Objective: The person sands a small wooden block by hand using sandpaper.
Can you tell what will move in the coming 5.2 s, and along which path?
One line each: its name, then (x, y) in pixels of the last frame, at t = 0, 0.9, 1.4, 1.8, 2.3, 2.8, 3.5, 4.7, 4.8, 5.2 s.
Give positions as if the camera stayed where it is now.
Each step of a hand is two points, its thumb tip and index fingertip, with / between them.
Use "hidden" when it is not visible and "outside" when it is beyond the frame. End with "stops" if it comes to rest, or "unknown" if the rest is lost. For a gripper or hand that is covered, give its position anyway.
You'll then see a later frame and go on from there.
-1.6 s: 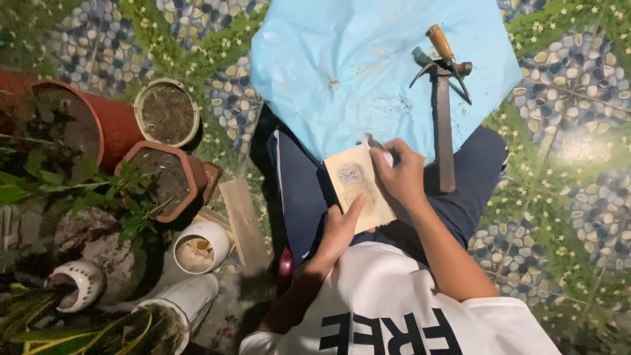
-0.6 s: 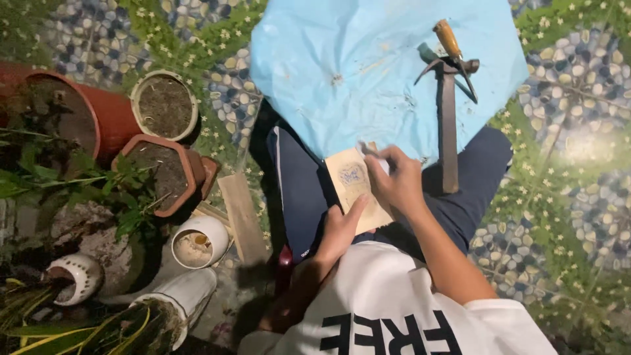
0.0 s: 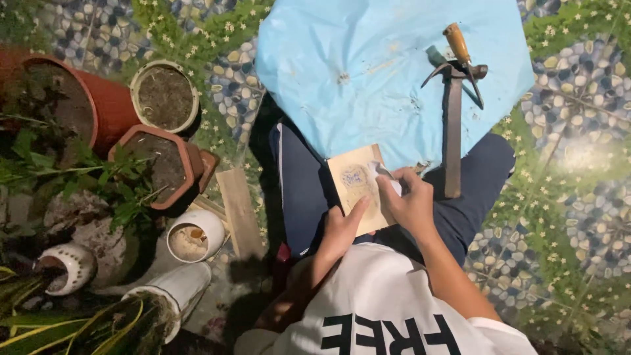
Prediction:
small wooden block: (360, 189) (362, 189) (367, 189) (379, 179) (363, 169) (367, 159) (386, 174) (384, 163) stops
folded piece of sandpaper: (385, 177) (416, 147) (411, 193) (420, 163) (395, 122) (440, 178) (486, 189) (411, 199) (404, 204) (408, 204)
left hand: (380, 198)/(370, 216) (379, 199)/(370, 218) (385, 213)/(376, 218) (343, 188)/(335, 178) (356, 172)/(354, 157) (372, 191)/(358, 167) (384, 208)/(377, 196) (375, 178)/(365, 178) (373, 174)/(364, 176) (375, 174)/(369, 183)
right hand: (381, 179)/(391, 183) (417, 150)/(421, 152) (409, 200)/(407, 202) (419, 167)/(422, 167) (397, 129)/(401, 123) (441, 183)/(445, 181) (489, 194)/(493, 198) (394, 189)/(403, 192) (388, 197)/(397, 198) (392, 196)/(398, 195)

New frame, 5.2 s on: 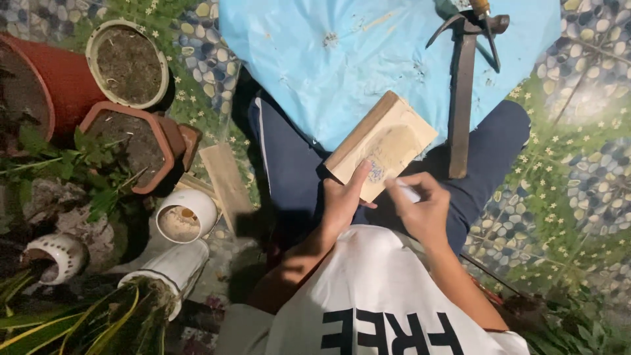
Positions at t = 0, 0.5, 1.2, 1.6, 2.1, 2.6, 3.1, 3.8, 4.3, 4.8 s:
folded piece of sandpaper: (407, 192) (433, 177) (431, 171) (431, 169) (430, 172) (467, 157) (443, 159) (438, 155) (436, 168) (437, 157)
right hand: (389, 183)/(396, 182) (416, 168)/(424, 169) (409, 162)/(419, 160) (410, 163)/(420, 161) (408, 164)/(417, 163) (449, 145)/(458, 147) (430, 148)/(440, 152) (427, 140)/(436, 148) (422, 152)/(433, 159) (422, 141)/(433, 148)

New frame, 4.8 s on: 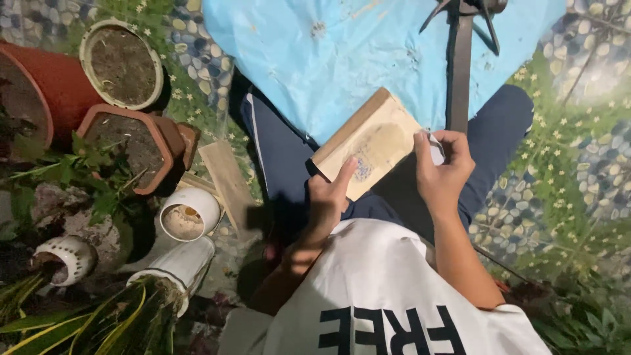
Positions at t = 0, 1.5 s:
left hand: (357, 157)/(355, 173) (357, 142)/(355, 114)
right hand: (419, 132)/(430, 140) (423, 145)/(431, 144)

